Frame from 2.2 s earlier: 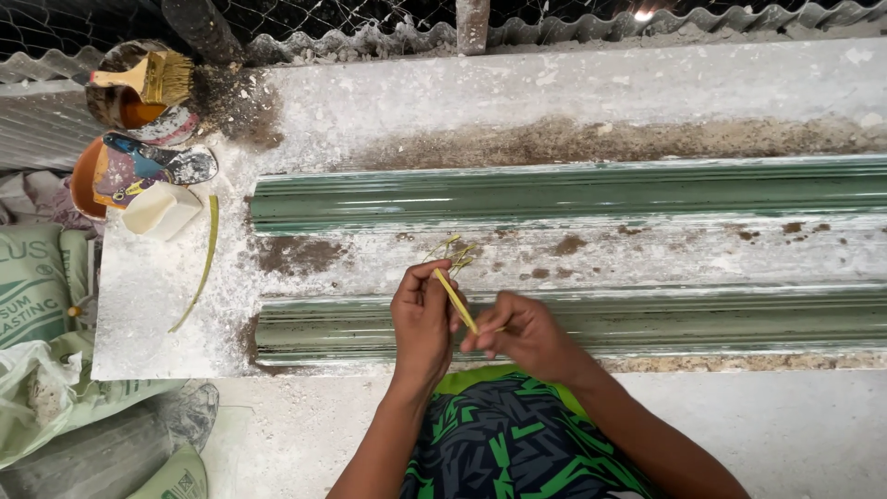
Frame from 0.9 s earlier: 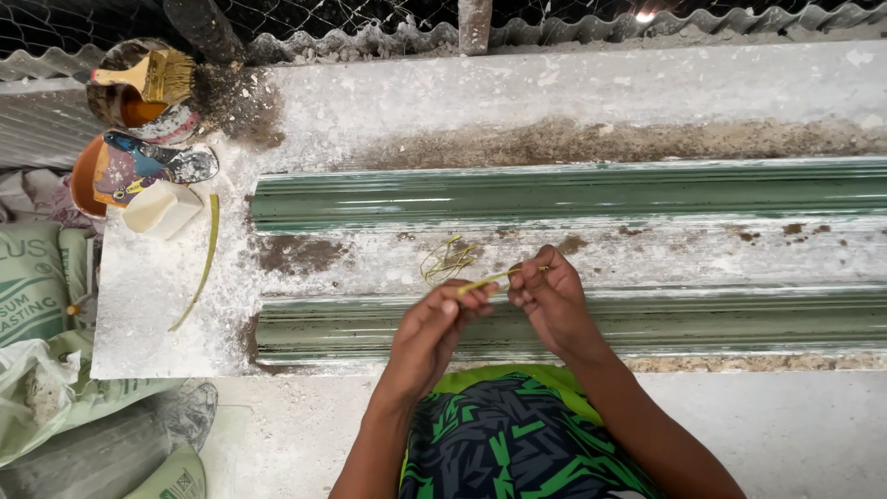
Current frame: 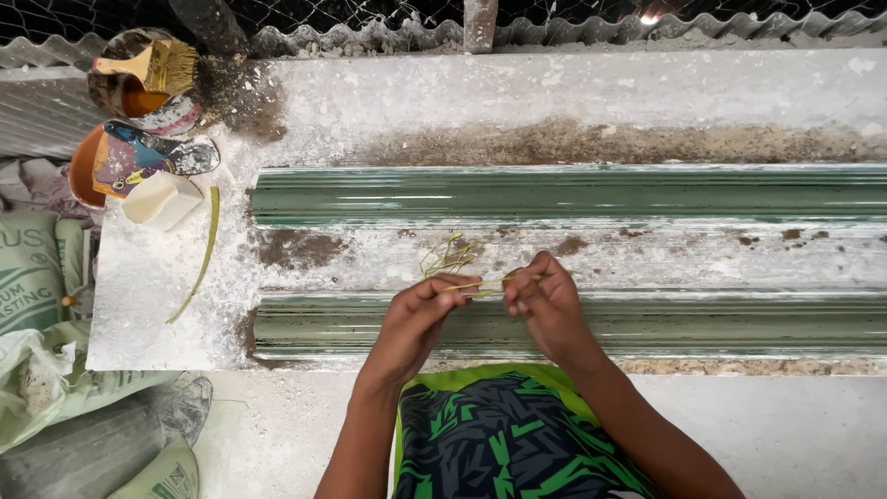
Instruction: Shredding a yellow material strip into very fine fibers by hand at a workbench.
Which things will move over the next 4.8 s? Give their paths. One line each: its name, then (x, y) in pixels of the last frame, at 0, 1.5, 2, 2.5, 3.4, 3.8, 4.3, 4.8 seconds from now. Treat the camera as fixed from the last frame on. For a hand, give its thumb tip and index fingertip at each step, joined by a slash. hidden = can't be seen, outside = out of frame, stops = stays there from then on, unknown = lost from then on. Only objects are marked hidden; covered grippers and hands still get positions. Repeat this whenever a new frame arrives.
thin yellow fiber strip: (480, 288) (452, 264) hidden hidden hidden hidden hidden hidden
long yellow strip: (206, 259) (206, 259) (206, 259) (249, 222) (283, 294) (256, 346) (261, 320) (269, 321)
left hand: (445, 287)/(461, 284) (426, 266)/(424, 270) (281, 257)/(272, 246) (266, 246)/(270, 242) (300, 327)/(304, 323) (278, 310)/(286, 299) (280, 293)/(291, 295) (293, 290)/(295, 282)
right hand: (519, 280)/(524, 284) (496, 247)/(498, 241) (480, 281)/(480, 271) (408, 303)/(407, 298) (328, 306)/(328, 299) (314, 306)/(320, 308) (316, 285)/(319, 279) (313, 287)/(318, 279)

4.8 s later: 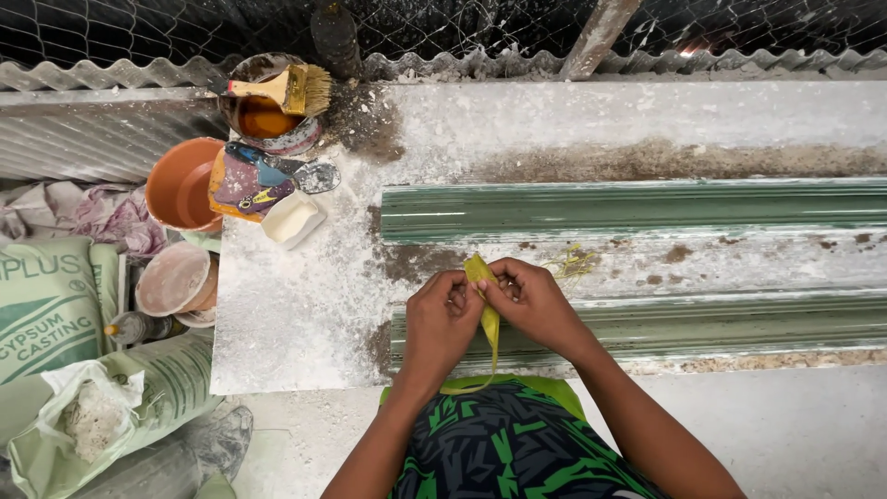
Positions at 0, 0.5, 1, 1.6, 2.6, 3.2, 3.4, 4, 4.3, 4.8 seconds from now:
long yellow strip: (489, 313) (543, 279) (614, 259) (497, 296) (500, 296) (654, 257) (542, 295) (485, 308) (496, 309) (550, 253)
very thin yellow strand: hidden (411, 255) (406, 284) (388, 277) (388, 277) (388, 277) (388, 277) hidden hidden hidden
narrow yellow strip: hidden hidden hidden hidden hidden (422, 291) (414, 293) (396, 300) stops
left hand: (477, 287)/(472, 280) (418, 261)/(417, 260) (361, 264)/(348, 261) (482, 289)/(488, 281) (477, 286)/(474, 277) (366, 262)/(366, 264) (365, 264)/(362, 265) (480, 284)/(478, 271) (482, 285)/(480, 272) (396, 260)/(399, 261)
right hand: (483, 285)/(479, 279) (542, 278)/(535, 283) (677, 227)/(673, 229) (488, 288)/(504, 289) (484, 286)/(483, 282) (744, 212)/(728, 220) (577, 239)/(564, 236) (492, 286)/(490, 276) (493, 288)/(489, 279) (609, 242)/(603, 244)

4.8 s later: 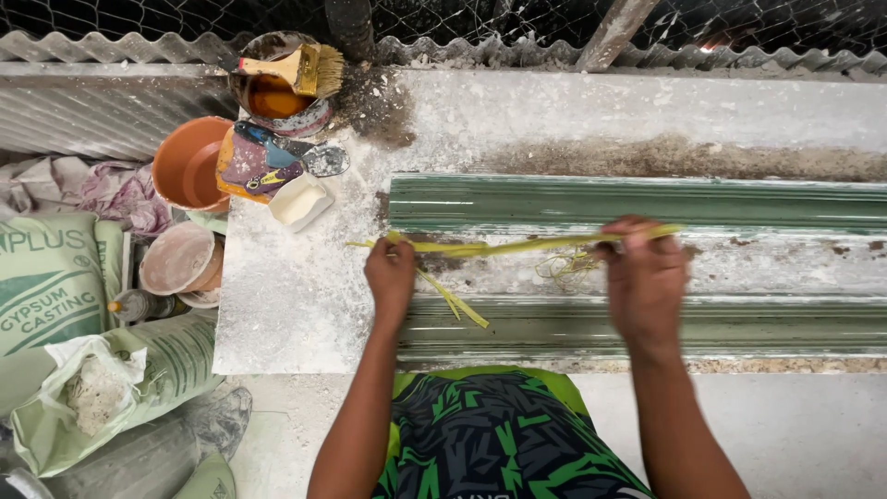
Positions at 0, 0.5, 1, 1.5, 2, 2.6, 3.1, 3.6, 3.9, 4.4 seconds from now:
long yellow strip: (571, 241) (582, 273) (518, 295) (506, 272) (503, 271) (502, 310) (520, 287) (609, 262) (587, 260) (584, 274)
narrow yellow strip: (437, 248) (421, 273) stops
left hand: (406, 244)/(409, 244) (384, 247)/(343, 231) (504, 310)/(520, 307) (482, 281)/(506, 295) (492, 280)/(505, 294) (474, 305)/(497, 273) (470, 292)/(473, 292) (572, 288)/(571, 290) (579, 309)/(577, 303) (630, 331)/(642, 324)
right hand: (631, 234)/(625, 236) (660, 229)/(652, 236) (547, 253)/(544, 261) (524, 263)/(506, 271) (518, 264)/(483, 260) (499, 297)/(489, 301) (563, 280)/(543, 263) (586, 282)/(558, 276) (578, 279)/(556, 278) (598, 313)/(579, 305)

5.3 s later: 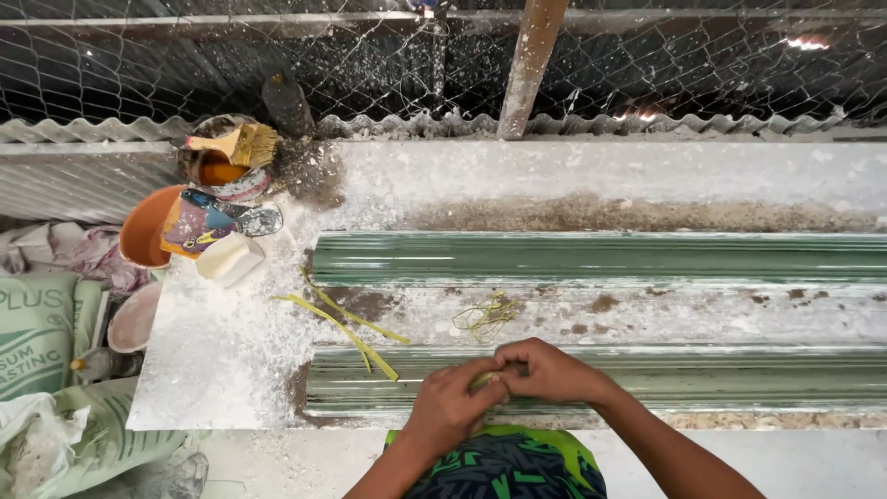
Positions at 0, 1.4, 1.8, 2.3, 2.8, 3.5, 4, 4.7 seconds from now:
long yellow strip: (485, 378) (489, 322) (485, 324) (488, 320) (481, 335) (499, 320) (496, 327) (494, 331)
left hand: (492, 393)/(501, 390) (481, 329)/(483, 320) (482, 330)/(485, 327) (490, 328)/(490, 328) (497, 327)/(491, 324) (483, 330)/(485, 323) (480, 329)/(482, 334) (466, 344)/(468, 361)
right hand: (496, 392)/(488, 388) (498, 327)/(502, 323) (493, 326)/(490, 317) (492, 327)/(492, 322) (500, 322)/(503, 318) (515, 312)/(512, 288) (490, 336)/(474, 321) (533, 335)/(523, 350)

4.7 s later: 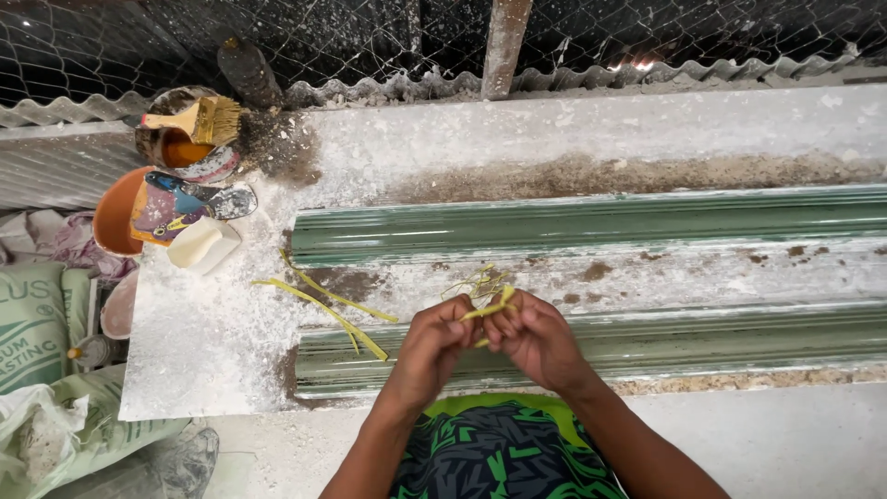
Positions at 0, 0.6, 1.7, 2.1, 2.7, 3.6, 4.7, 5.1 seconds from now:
long yellow strip: (489, 309) (468, 307) (458, 317) (491, 317) (476, 312) hidden hidden hidden
narrow yellow strip: (335, 297) (335, 297) (335, 297) (335, 297) (335, 297) (331, 294) (479, 306) (477, 306)
left hand: (460, 325)/(462, 343) (461, 334)/(480, 337) (439, 296)/(441, 291) (492, 347)/(497, 348) (467, 305)/(462, 299) (370, 322)/(374, 308) (472, 315)/(475, 310) (474, 310)/(478, 308)
right hand: (530, 310)/(521, 327) (503, 295)/(490, 305) (482, 327)/(489, 330) (516, 297)/(516, 300) (516, 309)/(520, 312) (528, 297)/(524, 288) (512, 276)/(504, 291) (497, 288)/(488, 311)

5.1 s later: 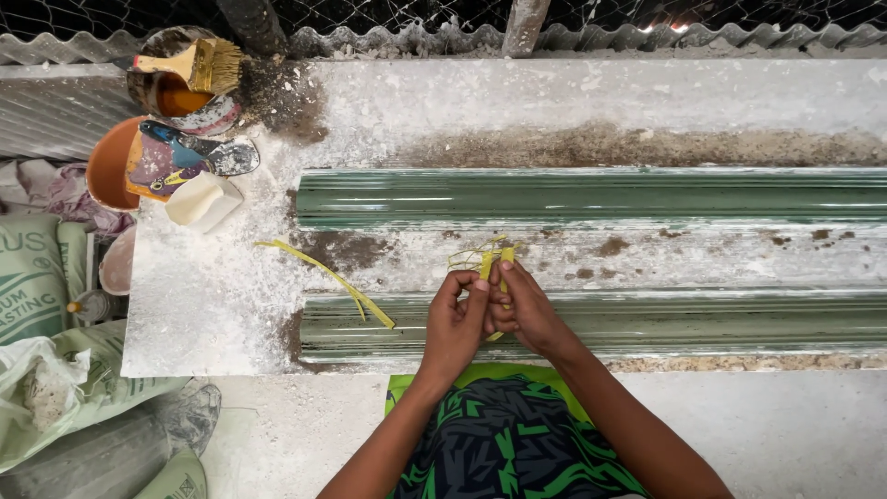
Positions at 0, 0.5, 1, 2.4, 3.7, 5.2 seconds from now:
narrow yellow strip: (496, 284) (495, 293) (497, 294) (440, 242) (384, 308) (372, 263)
left hand: (483, 285)/(487, 283) (488, 284)/(492, 288) (464, 288)/(471, 250) (432, 277)/(434, 276) (433, 345)/(433, 349) (419, 262)/(424, 265)
right hand: (507, 263)/(496, 286) (498, 270)/(468, 265) (494, 278)/(480, 285) (456, 263)/(445, 260) (458, 347)/(454, 350) (433, 272)/(437, 269)

